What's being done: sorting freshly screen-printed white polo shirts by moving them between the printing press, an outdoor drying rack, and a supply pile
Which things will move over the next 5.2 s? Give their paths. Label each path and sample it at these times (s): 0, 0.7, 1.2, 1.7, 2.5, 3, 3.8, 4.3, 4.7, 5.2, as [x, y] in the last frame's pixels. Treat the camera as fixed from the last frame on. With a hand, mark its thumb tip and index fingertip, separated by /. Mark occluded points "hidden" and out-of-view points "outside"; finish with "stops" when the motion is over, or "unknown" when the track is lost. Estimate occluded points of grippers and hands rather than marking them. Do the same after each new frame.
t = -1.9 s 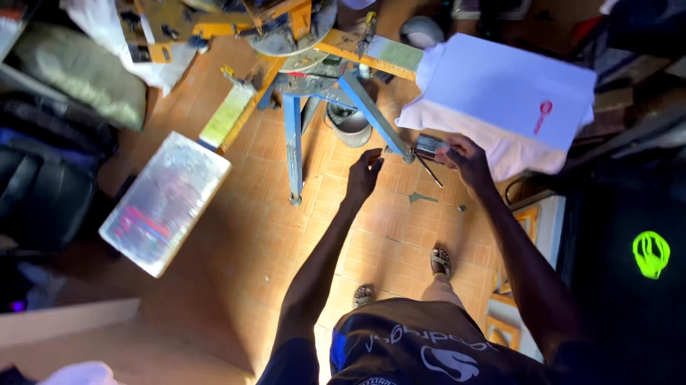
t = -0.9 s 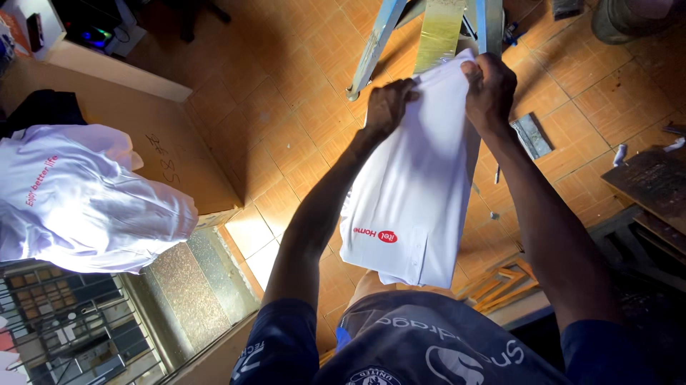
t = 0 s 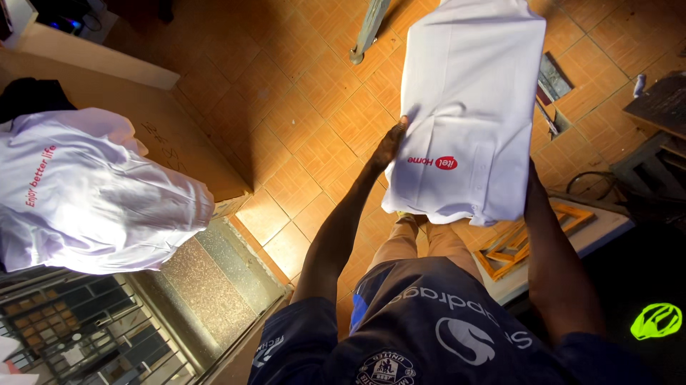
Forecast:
white polo shirt with red logo: [466, 118] [463, 226] [368, 366] outside outside outside outside outside outside outside
left hand: [406, 107]/[421, 117] [379, 226]/[367, 234] [276, 327]/[280, 305] outside outside outside outside outside outside outside
right hand: [520, 139]/[509, 147] [545, 254]/[540, 247] [520, 321]/[515, 267] [262, 236]/[251, 229] outside/[9, 306] outside outside outside outside outside

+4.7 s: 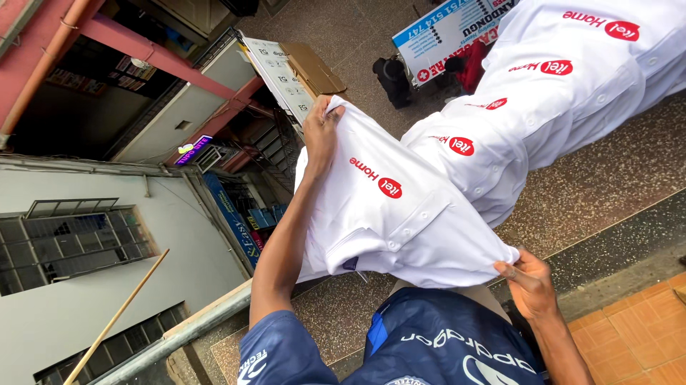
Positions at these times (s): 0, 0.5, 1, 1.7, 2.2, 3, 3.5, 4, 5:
white polo shirt with red logo: [391, 209] [390, 215] [388, 213] [445, 232] hidden hidden hidden hidden hidden
left hand: [341, 107]/[341, 108] [403, 162]/[404, 162] [396, 158]/[400, 154] [550, 66]/[547, 57] outside outside outside outside outside
right hand: [496, 264]/[498, 252] [456, 216]/[463, 209] [442, 203]/[450, 194] [583, 208]/[578, 196] outside outside outside outside outside

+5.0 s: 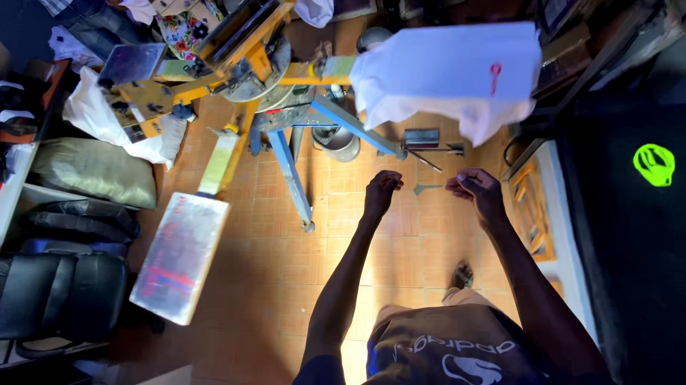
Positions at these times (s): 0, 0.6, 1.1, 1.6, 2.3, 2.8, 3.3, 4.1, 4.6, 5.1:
white polo shirt with red logo: [448, 75] [448, 75] [357, 101] [359, 29] [384, 92] [438, 155] [464, 226] hidden outside outside
left hand: [399, 176]/[401, 175] [374, 151]/[372, 149] [357, 156]/[352, 152] [334, 138]/[336, 143] [354, 197]/[376, 203] [381, 222]/[386, 239] [442, 298]/[439, 299] outside outside outside
right hand: [459, 175]/[460, 171] [412, 129]/[413, 123] [359, 127]/[363, 113] [344, 96]/[344, 99] [412, 131]/[412, 148] [467, 152]/[476, 159] [544, 204]/[541, 203] [432, 192]/[419, 182] [226, 380]/[243, 357] outside

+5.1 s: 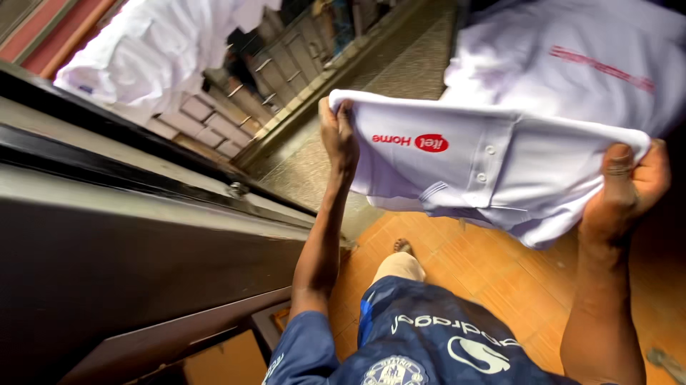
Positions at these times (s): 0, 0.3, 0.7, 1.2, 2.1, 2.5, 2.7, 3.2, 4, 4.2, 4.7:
white polo shirt with red logo: [482, 166] [350, 33] outside [137, 6] [102, 84] [103, 85] [99, 84] [93, 84] [105, 90] [96, 72] [116, 54]
left hand: [345, 100]/[345, 104] [262, 36]/[270, 50] [187, 7]/[196, 20] [72, 71]/[82, 82] [119, 70]/[120, 76] [131, 74]/[133, 82] [140, 76]/[145, 84] [125, 67]/[136, 74] [107, 86]/[112, 90] [113, 71]/[119, 74] outside
right hand: [621, 147]/[618, 161] [483, 32]/[491, 56] outside outside [162, 110]/[171, 110] [163, 105]/[169, 104] [153, 95]/[158, 95] [161, 102]/[166, 101] [161, 99]/[170, 101] [162, 80]/[167, 82] outside

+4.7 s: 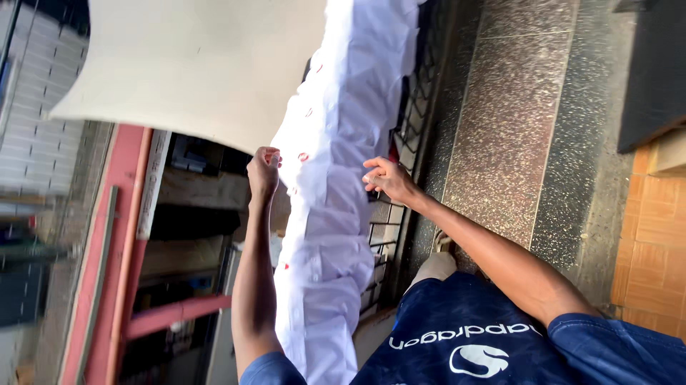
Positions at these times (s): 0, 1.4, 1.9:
left hand: [277, 156]/[279, 153] outside outside
right hand: [366, 177]/[365, 165] outside outside

